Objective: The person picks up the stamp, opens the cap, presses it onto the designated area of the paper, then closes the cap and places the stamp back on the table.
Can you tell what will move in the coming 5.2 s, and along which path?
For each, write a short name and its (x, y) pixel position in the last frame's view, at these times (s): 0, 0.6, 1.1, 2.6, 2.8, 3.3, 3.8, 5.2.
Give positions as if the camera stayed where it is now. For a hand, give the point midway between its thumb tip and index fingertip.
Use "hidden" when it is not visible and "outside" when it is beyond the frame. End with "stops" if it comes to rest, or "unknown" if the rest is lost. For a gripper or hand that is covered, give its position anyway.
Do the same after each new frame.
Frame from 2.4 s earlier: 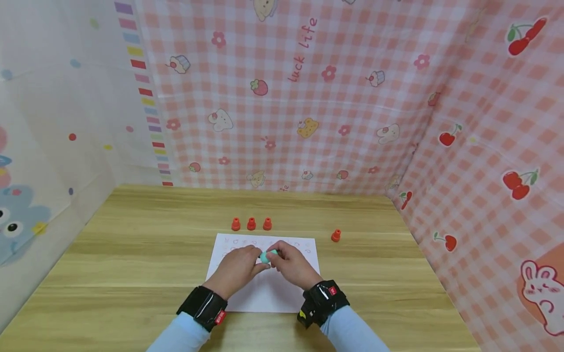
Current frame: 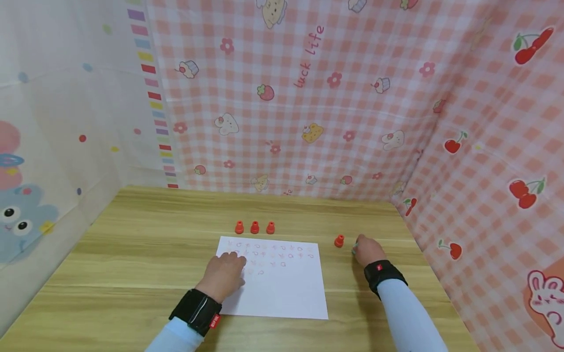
red stamp: (271, 228) (271, 228) (271, 228) (271, 228) (271, 228) (267, 228) (271, 233) (300, 232)
right hand: (352, 244) (352, 243) (355, 236) (283, 226) (276, 225) (266, 223) (273, 228) (296, 231)

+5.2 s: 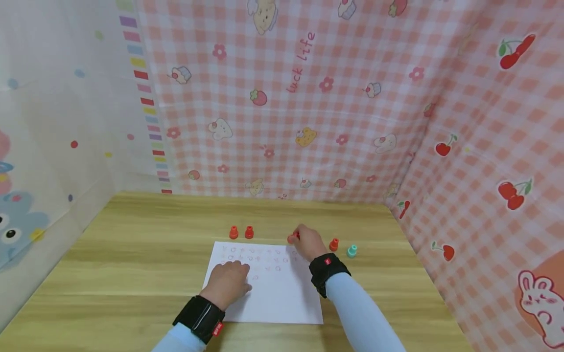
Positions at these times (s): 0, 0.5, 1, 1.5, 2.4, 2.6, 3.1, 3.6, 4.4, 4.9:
red stamp: (294, 236) (295, 245) (288, 256) (278, 268) (271, 271) (271, 271) (270, 268) (283, 260) (293, 261) (288, 265)
left hand: (248, 279) (250, 277) (255, 271) (261, 268) (267, 274) (267, 274) (264, 272) stops
right hand: (290, 234) (293, 241) (287, 252) (277, 263) (269, 266) (269, 266) (270, 264) (282, 255) (291, 258) (289, 261)

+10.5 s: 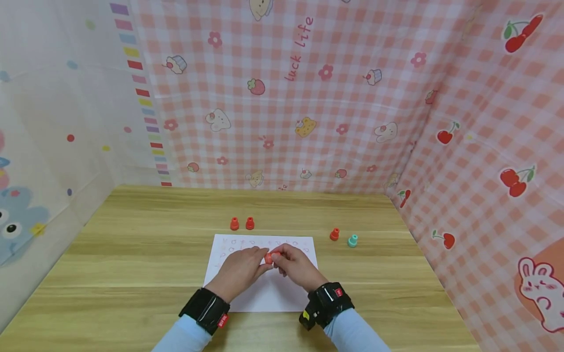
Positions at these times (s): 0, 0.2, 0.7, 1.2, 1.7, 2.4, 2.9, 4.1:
red stamp: (271, 257) (271, 257) (270, 258) (289, 254) (321, 248) (334, 246) (335, 248) hidden
left hand: (270, 259) (268, 260) (269, 260) (260, 262) (246, 269) (242, 271) stops
right hand: (270, 253) (269, 252) (269, 253) (288, 248) (319, 241) (330, 245) (331, 244) (297, 228)

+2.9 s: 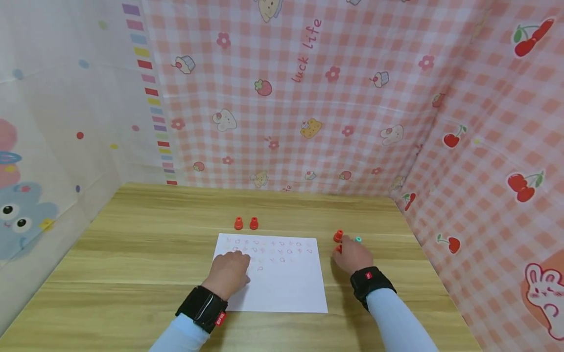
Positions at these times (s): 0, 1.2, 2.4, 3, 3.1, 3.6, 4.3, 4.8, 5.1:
red stamp: (254, 224) (254, 224) (251, 224) (266, 223) (270, 222) (286, 222) (294, 233) (290, 250) (286, 255)
left hand: (248, 270) (244, 272) (240, 271) (244, 271) (245, 272) (252, 270) (256, 268) (261, 265) (264, 262)
right hand: (335, 245) (301, 229) (252, 219) (268, 219) (271, 219) (285, 219) (294, 229) (289, 245) (285, 250)

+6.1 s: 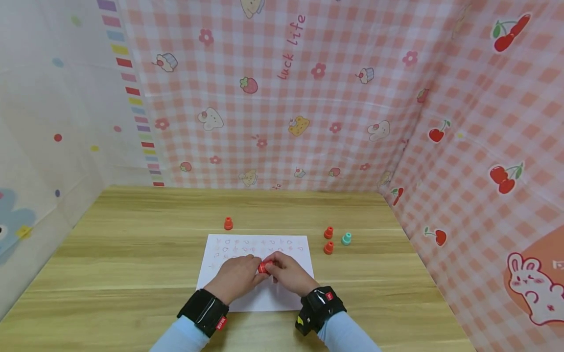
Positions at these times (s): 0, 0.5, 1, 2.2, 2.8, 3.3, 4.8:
red stamp: (265, 266) (264, 266) (266, 260) (299, 245) (295, 253) (291, 257) (291, 255)
red stamp cap: (262, 268) (260, 268) (256, 268) (252, 268) stops
left hand: (262, 269) (261, 269) (258, 270) (254, 270) stops
right hand: (264, 261) (262, 262) (264, 257) (295, 241) (293, 250) (290, 251) (287, 252)

